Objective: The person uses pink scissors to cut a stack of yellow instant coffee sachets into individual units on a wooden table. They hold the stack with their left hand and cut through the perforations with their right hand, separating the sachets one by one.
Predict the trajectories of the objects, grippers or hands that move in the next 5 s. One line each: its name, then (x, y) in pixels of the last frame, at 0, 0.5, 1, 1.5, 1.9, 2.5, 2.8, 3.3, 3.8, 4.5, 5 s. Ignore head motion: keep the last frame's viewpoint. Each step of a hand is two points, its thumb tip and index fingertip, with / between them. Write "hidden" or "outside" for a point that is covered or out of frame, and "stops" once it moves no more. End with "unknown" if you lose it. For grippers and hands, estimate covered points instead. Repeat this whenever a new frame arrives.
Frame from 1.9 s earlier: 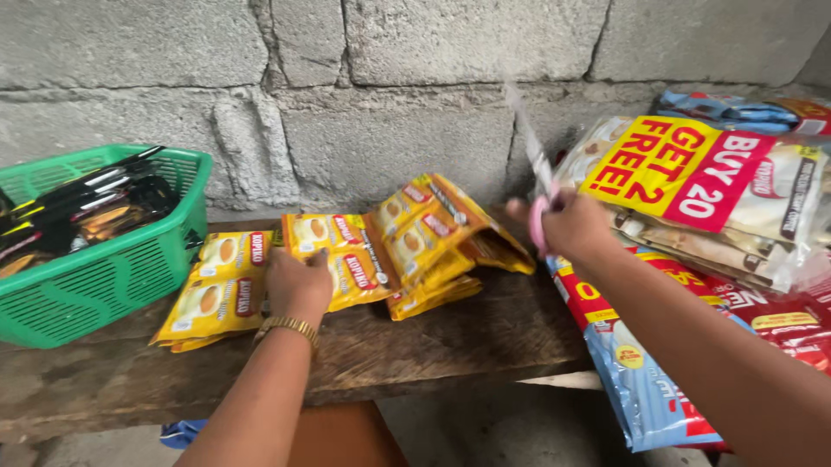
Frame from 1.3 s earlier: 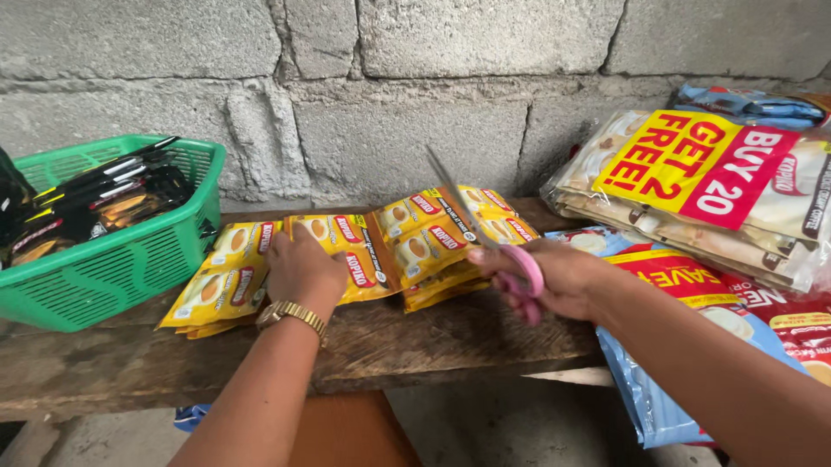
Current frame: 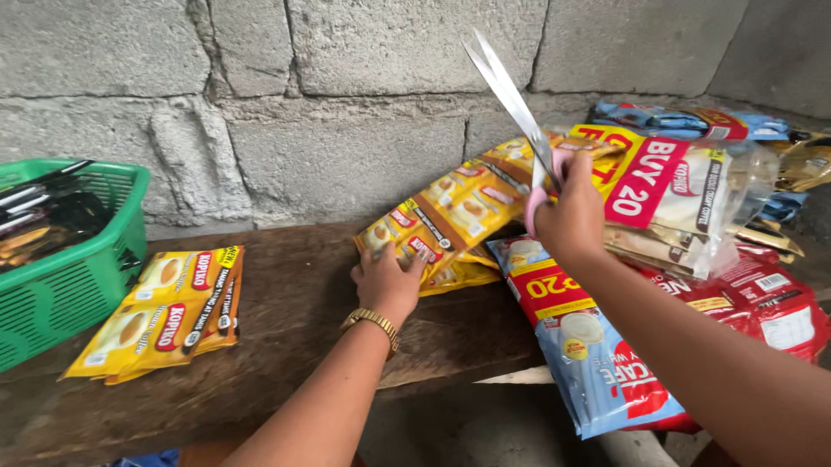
pink-handled scissors: (541, 153) (527, 250) (450, 377) (426, 380) (422, 385) (412, 385) (394, 363) (382, 353) stops
strip of yellow coffee sachets: (470, 205) (454, 235) (416, 250) (397, 258) (397, 258) (401, 249) stops
left hand: (424, 258)/(392, 243) (396, 274)/(373, 250) (364, 306)/(342, 267) (346, 311)/(349, 286) (329, 323)/(335, 290) (326, 300)/(326, 294) (322, 291)/(315, 267) (324, 298)/(321, 269) (327, 297)/(322, 268) (326, 298)/(322, 269) (330, 277)/(322, 252)
right hand: (536, 188)/(564, 168) (501, 261)/(521, 279) (447, 335)/(449, 429) (420, 334)/(428, 440) (417, 347)/(416, 448) (397, 344)/(409, 445) (368, 316)/(389, 385) (353, 303)/(386, 372) (352, 306)/(388, 371) (349, 317)/(395, 365) (348, 322)/(393, 367)

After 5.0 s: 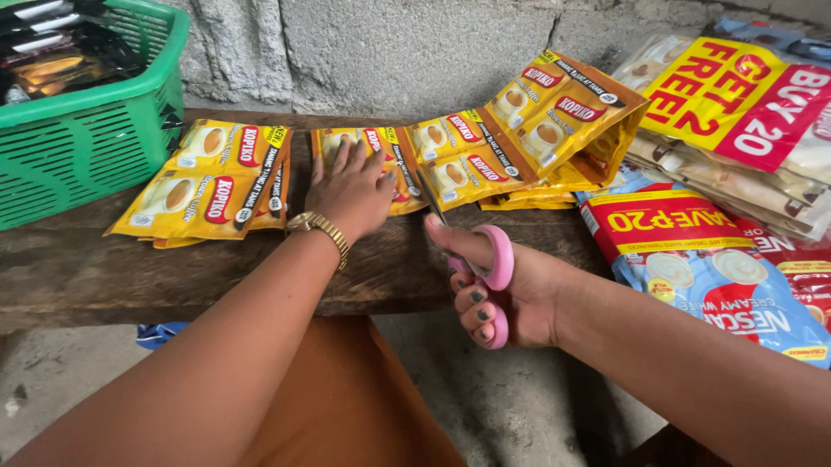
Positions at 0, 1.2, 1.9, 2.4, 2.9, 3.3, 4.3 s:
pink-handled scissors: (465, 257) (449, 220) (446, 222) (450, 215) (435, 184) (434, 187) (429, 167)
right hand: (431, 218)/(473, 275) (416, 166)/(450, 233) (412, 173)/(451, 232) (417, 167)/(454, 221) (407, 135)/(437, 197) (404, 139)/(437, 196) (404, 130)/(433, 182)

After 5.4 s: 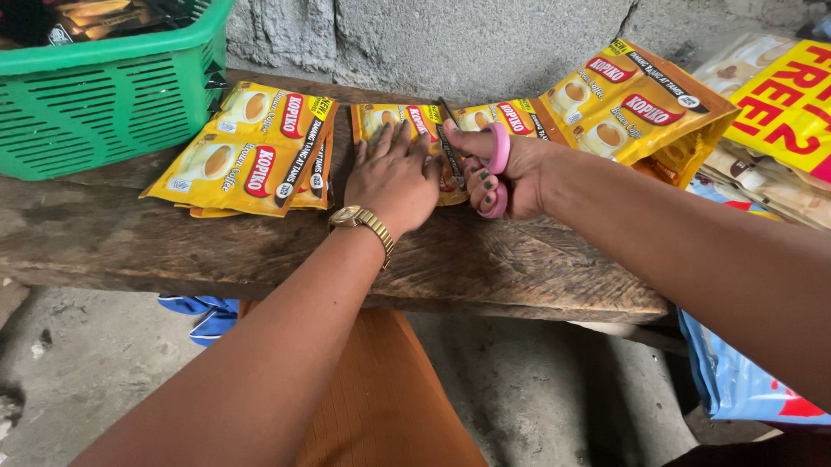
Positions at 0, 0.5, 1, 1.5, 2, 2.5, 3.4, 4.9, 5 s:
pink-handled scissors: (475, 156) (517, 174) (534, 189) (533, 193) (534, 195) (533, 191) (575, 209) (541, 291) (532, 286)
yellow Kopiko twin sachet: (400, 132) (414, 150) (434, 170) (443, 167) (434, 151) (283, 140) (256, 141) stops
left hand: (433, 161)/(422, 132) (436, 172)/(401, 133) (425, 165)/(387, 160) (412, 136)/(394, 120) (409, 143)/(393, 141) (287, 118)/(260, 95) (442, 131)/(392, 104) (440, 146)/(427, 160) (430, 135)/(418, 164)
right hand: (447, 123)/(478, 160) (483, 156)/(516, 187) (494, 171)/(518, 201) (500, 176)/(522, 206) (498, 178)/(522, 205) (498, 177)/(521, 205) (557, 171)/(554, 225) (516, 225)/(537, 314) (507, 219)/(527, 309)

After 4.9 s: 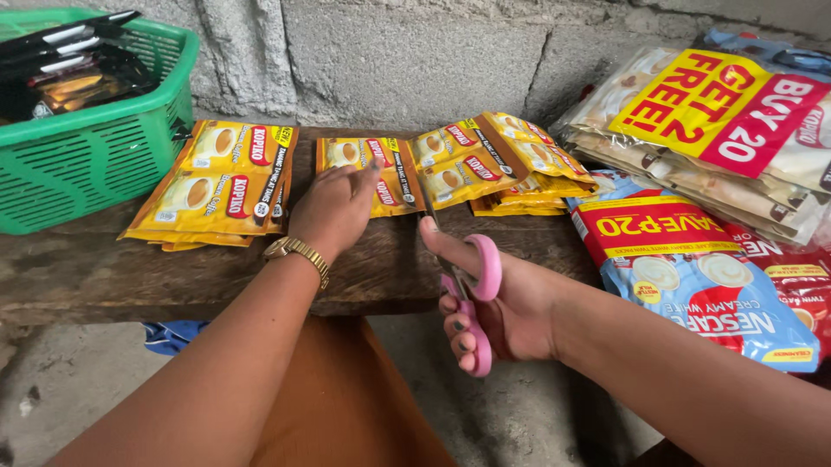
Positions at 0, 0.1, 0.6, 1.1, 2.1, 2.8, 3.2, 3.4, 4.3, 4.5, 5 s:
pink-handled scissors: (458, 279) (452, 276) (446, 273) (445, 271) (444, 273) (445, 257) (427, 225) (426, 225) (427, 223) (419, 196) (420, 193)
left hand: (376, 167)/(373, 180) (366, 158)/(365, 184) (364, 161)/(366, 180) (365, 165)/(361, 193) (367, 167)/(360, 194) (380, 176)/(362, 150) stops
right hand: (429, 225)/(460, 300) (423, 221)/(453, 297) (416, 218)/(446, 290) (417, 215)/(446, 286) (409, 226)/(452, 282) (411, 207)/(449, 266) (400, 174)/(428, 234) (400, 174)/(428, 232) (401, 174)/(430, 228) (395, 149)/(424, 210) (394, 148)/(425, 203)

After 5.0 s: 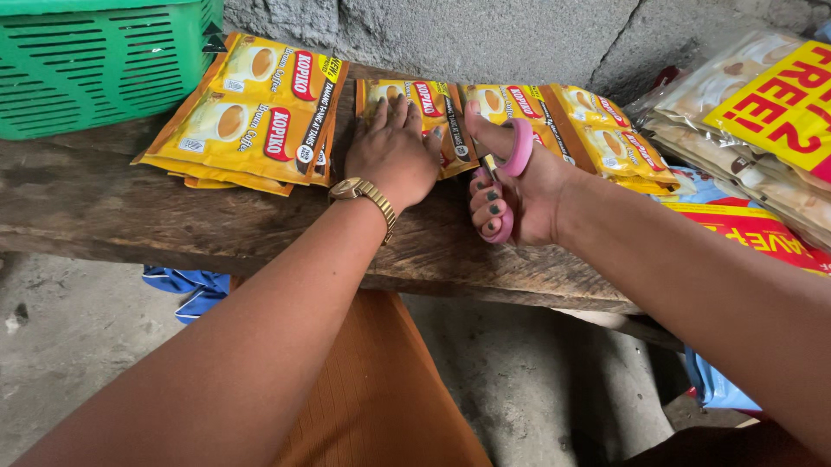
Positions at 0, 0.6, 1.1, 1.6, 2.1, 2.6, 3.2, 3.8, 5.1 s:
pink-handled scissors: (491, 165) (489, 169) (483, 119) (481, 136) (487, 151) (521, 178) (531, 181) (540, 194) (640, 219)
strip of yellow coffee sachets: (543, 127) (543, 127) (543, 127) (543, 127) (543, 127) (543, 127) (543, 127) (543, 127) (642, 112)
yellow Kopiko twin sachet: hidden hidden hidden (405, 113) (405, 113) (419, 134) (333, 117) (280, 100) (288, 94)
left hand: (434, 134)/(411, 103) (436, 133)/(411, 103) (437, 128)/(411, 101) (437, 132)/(409, 103) (435, 129)/(409, 101) (441, 155)/(401, 99) (329, 124)/(315, 91) (259, 117)/(236, 114) (500, 125)/(489, 113)
right hand: (473, 106)/(492, 178) (461, 122)/(495, 174) (468, 67)/(489, 139) (453, 88)/(488, 144) (465, 113)/(489, 155) (491, 154)/(513, 191) (502, 165)/(516, 199) (506, 169)/(521, 204) (622, 187)/(588, 212)

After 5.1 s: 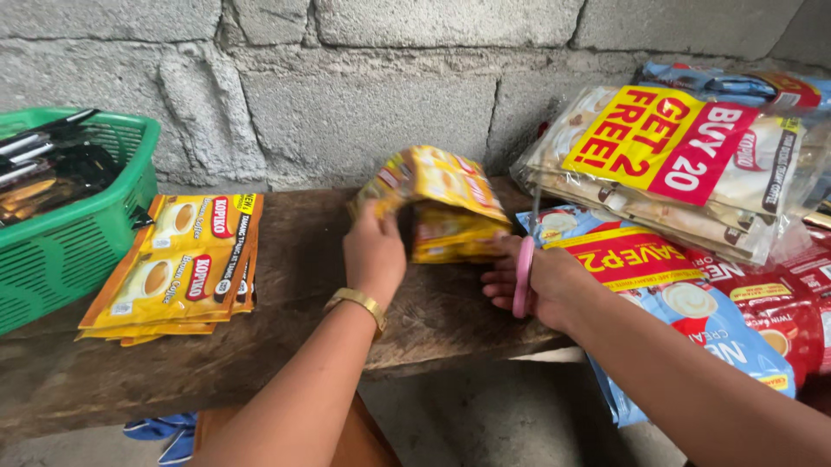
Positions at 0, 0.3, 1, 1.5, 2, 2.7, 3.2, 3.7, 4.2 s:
pink-handled scissors: (528, 254) (516, 235) (620, 141) (540, 221) (506, 275) (475, 334) (477, 338) (439, 299) (433, 297)
strip of yellow coffee sachets: (441, 195) (385, 169) (446, 209) (432, 213) (416, 205) (416, 210) (412, 211) (405, 214) (405, 214)
left hand: (389, 211)/(382, 202) (300, 183)/(302, 177) (328, 268)/(335, 217) (412, 258)/(391, 221) (436, 241)/(416, 216) (380, 266)/(376, 241) (372, 251)/(369, 250) (343, 226)/(332, 213) (338, 235)/(322, 219)
right hand: (500, 233)/(490, 258) (486, 217)/(484, 238) (593, 165)/(592, 159) (518, 226)/(536, 236) (489, 275)/(492, 305) (472, 296)/(488, 387) (467, 301)/(488, 389) (414, 266)/(446, 333) (407, 261)/(449, 321)

